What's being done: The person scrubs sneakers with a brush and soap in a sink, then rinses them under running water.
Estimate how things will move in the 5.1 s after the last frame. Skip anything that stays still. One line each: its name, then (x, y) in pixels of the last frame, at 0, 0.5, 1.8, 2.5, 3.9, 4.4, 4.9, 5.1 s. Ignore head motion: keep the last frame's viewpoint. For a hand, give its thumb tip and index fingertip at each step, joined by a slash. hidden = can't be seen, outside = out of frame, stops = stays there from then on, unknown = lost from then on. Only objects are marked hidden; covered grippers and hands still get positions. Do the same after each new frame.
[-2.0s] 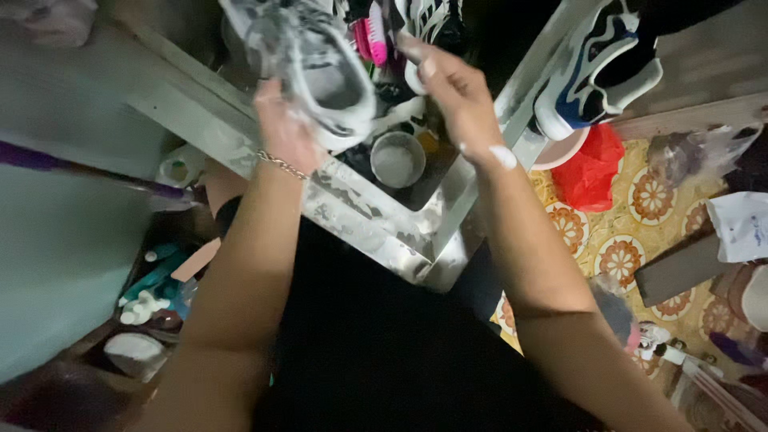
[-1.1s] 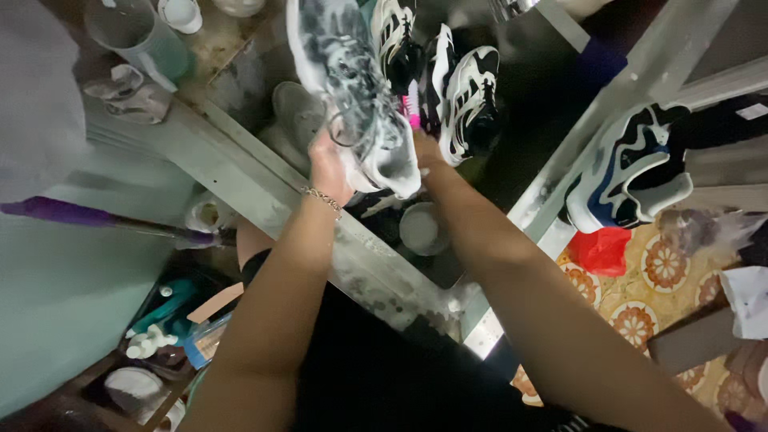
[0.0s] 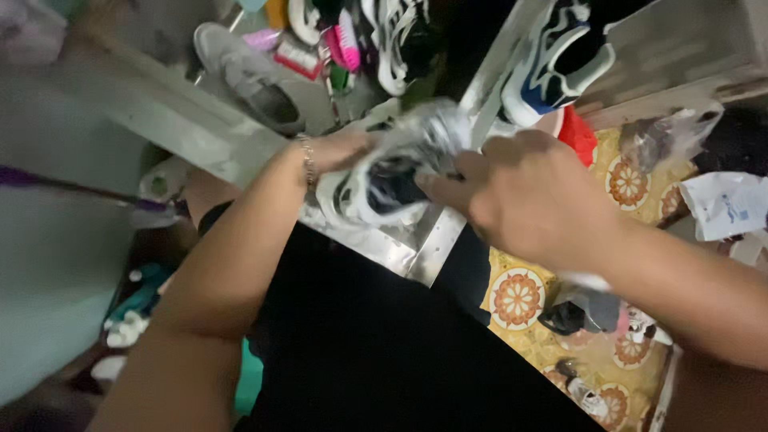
black and white sneaker with black laces: (396, 168) (369, 224) (383, 229) (391, 230) (396, 229) (382, 225) (395, 230) (387, 229)
black scrubbing brush: (408, 182) (368, 223) (380, 228) (390, 228) (395, 232) (381, 233) (396, 232) (387, 230)
left hand: (375, 143)/(381, 151) (369, 281)/(370, 192) (382, 264)/(369, 205) (380, 272)/(374, 206) (376, 267)/(366, 201) stops
right hand: (474, 186)/(428, 173) (422, 217)/(388, 215) (438, 227)/(403, 233) (446, 222)/(424, 228) (456, 248)/(442, 241) (438, 243)/(442, 252) (439, 230)/(427, 233) (439, 230)/(436, 240)

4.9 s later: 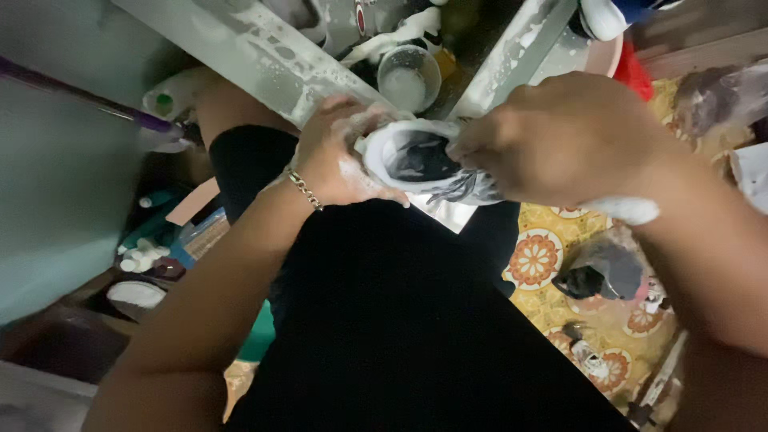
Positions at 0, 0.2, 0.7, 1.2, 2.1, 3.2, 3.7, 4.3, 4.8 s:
black and white sneaker with black laces: (426, 161) (416, 158) (418, 158) (430, 160) (437, 127) (439, 118) (448, 112) (418, 109) (384, 97)
black scrubbing brush: (432, 156) (422, 152) (422, 151) (436, 154) (509, 138) (476, 198) (471, 196) (437, 205) (445, 126)
left hand: (401, 204)/(398, 121) (401, 205)/(395, 121) (402, 206)/(399, 120) (400, 204)/(397, 121) (416, 219)/(388, 200) (457, 161)/(448, 143) (460, 174)/(454, 160) (406, 196)/(398, 188) (371, 199)/(372, 162)
right hand: (488, 155)/(469, 161) (488, 155)/(482, 168) (500, 147)/(485, 167) (471, 156)/(448, 161) (510, 186)/(535, 153) (487, 196)/(493, 193) (494, 186)/(498, 183) (459, 195)/(457, 185) (454, 148)/(460, 137)

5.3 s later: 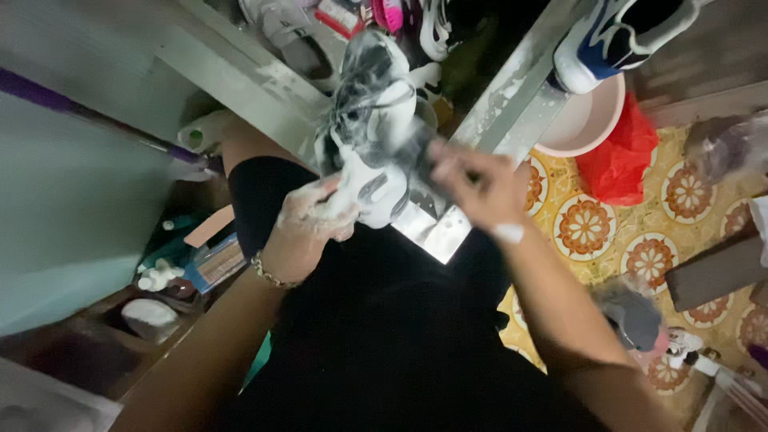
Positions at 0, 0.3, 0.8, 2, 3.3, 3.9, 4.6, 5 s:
black and white sneaker with black laces: (370, 130) (366, 132) (365, 91) outside outside outside outside outside
black scrubbing brush: (420, 154) (417, 141) (436, 15) hidden hidden hidden hidden hidden
left hand: (337, 215)/(341, 199) (326, 203)/(337, 186) (361, 196)/(346, 162) outside outside outside outside outside
right hand: (421, 180)/(421, 176) (425, 162)/(420, 158) (440, 37)/(441, 24) outside outside outside outside outside

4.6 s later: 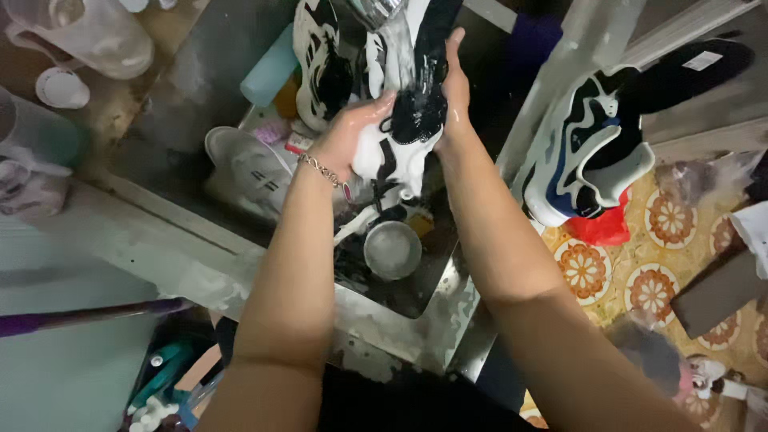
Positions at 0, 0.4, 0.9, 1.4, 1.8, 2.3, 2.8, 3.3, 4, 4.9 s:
black and white sneaker with black laces: (410, 108) (399, 84) (386, 96) (389, 90) (410, 94) (406, 130) (408, 130) (411, 104) (459, 81) (430, 115)
left hand: (388, 97)/(398, 91) (396, 78)/(394, 80) (375, 68)/(374, 56) (364, 67)/(377, 85) (361, 64)/(362, 73) (385, 99)/(385, 76) (409, 111)/(398, 65) (393, 93)/(392, 74) (443, 130)/(428, 124) (448, 127)/(410, 133)
right hand: (457, 33)/(414, 44) (464, 117)/(444, 117) (445, 131)/(460, 121) (424, 90)/(417, 112) (470, 99)/(432, 108) (435, 163)/(411, 169) (417, 148)/(397, 153) (412, 135)/(410, 116) (475, 70)/(441, 66) (439, 88)/(409, 110)

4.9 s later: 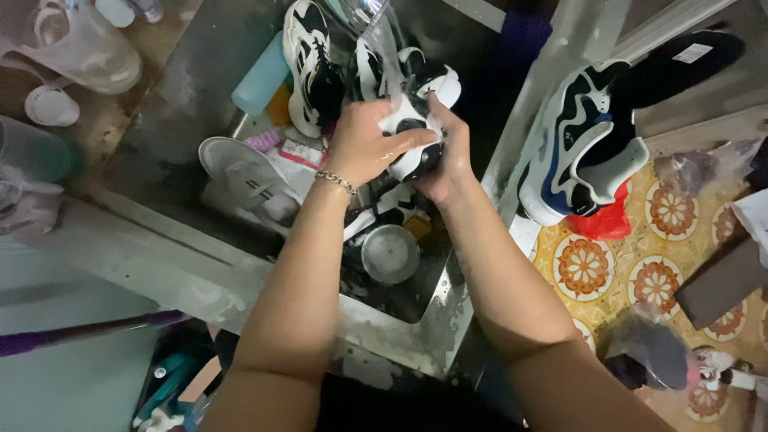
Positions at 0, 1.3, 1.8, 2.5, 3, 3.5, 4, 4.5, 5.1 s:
black and white sneaker with black laces: (420, 120) (425, 107) (416, 121) (424, 115) (431, 105) (434, 100) (443, 76) (441, 77) (413, 130)
left hand: (437, 132)/(401, 138) (442, 120)/(396, 135) (425, 123)/(400, 113) (437, 127)/(401, 126) (435, 118)/(397, 126) (437, 117)/(407, 118) (419, 120)/(389, 133) (410, 131)/(404, 130) (355, 72)/(370, 67)
right hand: (428, 92)/(400, 115) (436, 82)/(406, 104) (428, 96)/(398, 116) (435, 96)/(406, 112) (438, 90)/(414, 106) (440, 86)/(419, 104) (437, 88)/(441, 70) (413, 104)/(478, 50) (460, 111)/(404, 99)

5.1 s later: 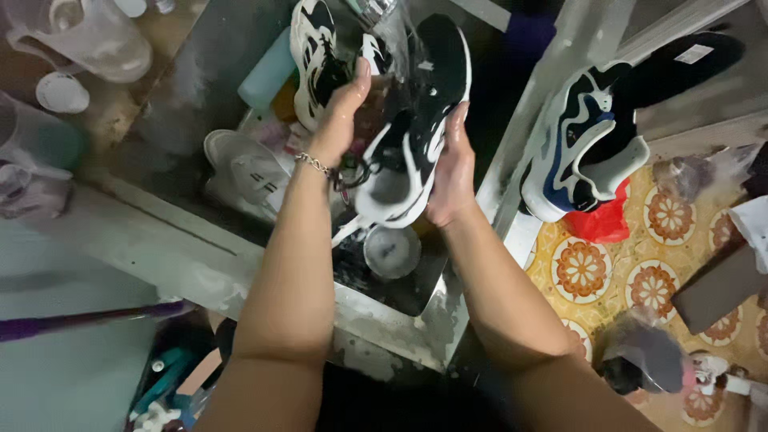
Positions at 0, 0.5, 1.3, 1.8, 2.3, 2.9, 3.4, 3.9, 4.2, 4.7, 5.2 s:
black and white sneaker with black laces: (416, 126) (393, 121) (401, 112) (404, 105) (423, 92) (427, 83) (409, 85) (388, 82) (387, 79) (399, 69) (428, 61)
left hand: (362, 68)/(375, 64) (362, 63)/(382, 65) (370, 75)/(371, 46) (373, 73)/(371, 39) (383, 94)/(391, 60) (398, 121)/(402, 77) (395, 123)/(392, 86) (381, 99)/(377, 68) (364, 103)/(376, 71) (364, 113)/(377, 53) (398, 89)/(380, 90)
right hand: (464, 107)/(408, 95) (432, 93)/(378, 97) (446, 62)/(388, 63) (448, 59)/(395, 59) (474, 55)/(425, 44) (485, 54)/(437, 43) (452, 58)/(413, 69) (392, 95)/(382, 86) (397, 124)/(390, 86) (390, 107)/(433, 41) (411, 87)/(449, 38)

